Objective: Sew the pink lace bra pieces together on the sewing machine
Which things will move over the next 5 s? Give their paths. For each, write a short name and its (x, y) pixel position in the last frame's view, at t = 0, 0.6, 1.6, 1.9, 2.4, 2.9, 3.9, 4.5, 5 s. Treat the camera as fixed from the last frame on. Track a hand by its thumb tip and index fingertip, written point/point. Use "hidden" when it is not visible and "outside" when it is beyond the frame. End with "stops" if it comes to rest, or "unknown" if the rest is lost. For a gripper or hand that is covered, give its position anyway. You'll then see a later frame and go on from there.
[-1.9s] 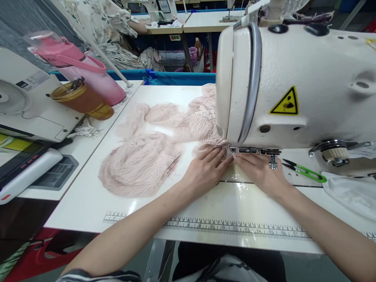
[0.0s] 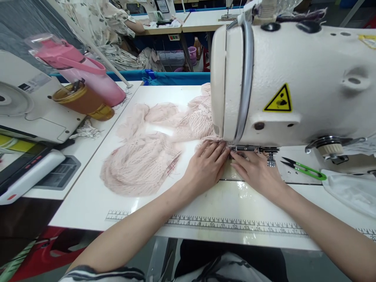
pink lace bra piece: (215, 143) (217, 142) (199, 116) stops
pink lace bra piece: (141, 163) (141, 163) (136, 164) (135, 167) outside (233, 201) (223, 177) stops
left hand: (226, 163)/(229, 150) (224, 163)/(228, 150) (160, 164)/(163, 170) (156, 165)/(158, 174) outside (218, 156)/(215, 165) (234, 175)/(236, 157) stops
right hand: (235, 162)/(232, 153) (241, 156)/(243, 155) (244, 159)/(242, 155) (243, 158)/(243, 156) (243, 156)/(244, 155) unknown

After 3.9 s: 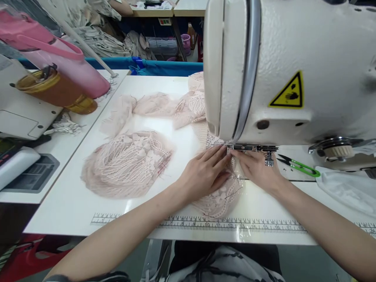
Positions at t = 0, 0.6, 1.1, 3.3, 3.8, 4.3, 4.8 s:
pink lace bra piece: (219, 177) (218, 179) (219, 180) (213, 159) (213, 158) (213, 157) (212, 154)
left hand: (231, 174)/(232, 155) (230, 174)/(233, 156) (231, 175)/(232, 156) (215, 180)/(226, 174) (220, 179)/(226, 173) (234, 186)/(230, 168) (225, 174)/(222, 165)
right hand: (239, 157)/(231, 153) (240, 156)/(230, 152) (243, 155)/(233, 154) (238, 174)/(229, 177) unknown

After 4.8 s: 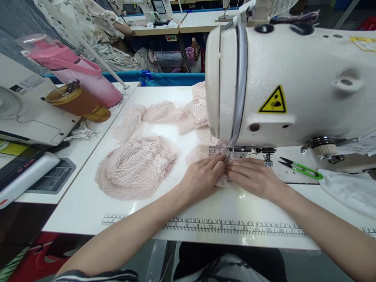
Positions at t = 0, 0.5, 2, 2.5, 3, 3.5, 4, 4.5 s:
pink lace bra piece: (214, 157) (213, 156) (215, 155) (212, 150) (212, 148) (210, 146) stops
left hand: (227, 176)/(224, 168) (217, 172)/(222, 164) (226, 172)/(234, 162) (217, 166)/(227, 159) (219, 168)/(228, 159) (222, 168)/(229, 158) (225, 169)/(232, 159) (227, 168)/(232, 160)
right hand: (234, 174)/(228, 178) (233, 171)/(227, 173) (241, 159)/(237, 161) (235, 167)/(227, 168) (233, 168)/(228, 169) (241, 162)/(232, 165) (245, 161)/(237, 160) (245, 159)/(236, 156)

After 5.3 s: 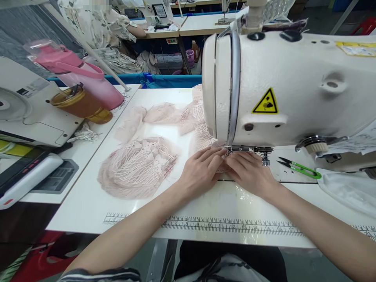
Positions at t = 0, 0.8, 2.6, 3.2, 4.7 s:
right hand: (230, 164)/(228, 165) (231, 168)/(227, 174) (241, 159)/(233, 160) (230, 170)/(228, 163) (231, 165)/(230, 154)

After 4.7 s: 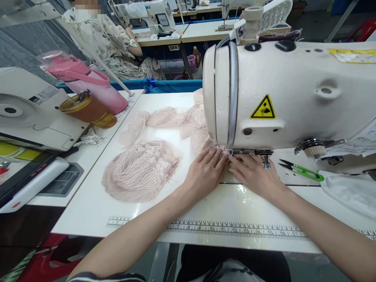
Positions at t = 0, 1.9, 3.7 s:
pink lace bra piece: (142, 170) (201, 187) (220, 188)
left hand: (226, 168)/(227, 156) (199, 193)/(213, 193) unknown
right hand: (232, 167)/(232, 157) (244, 166)/(239, 164) (247, 164)/(239, 162)

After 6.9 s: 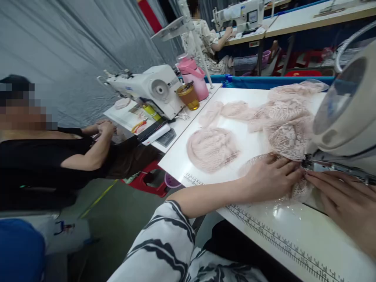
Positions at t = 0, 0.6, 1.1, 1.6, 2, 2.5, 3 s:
pink lace bra piece: (276, 179) (273, 180) (296, 178) (295, 168) (291, 168) (286, 168) (288, 164)
left hand: (295, 180)/(302, 170) (256, 219)/(250, 207) (294, 203)/(284, 181) (290, 174)/(286, 182) (297, 180)/(305, 179) (291, 182)/(307, 175) (281, 175)/(305, 172)

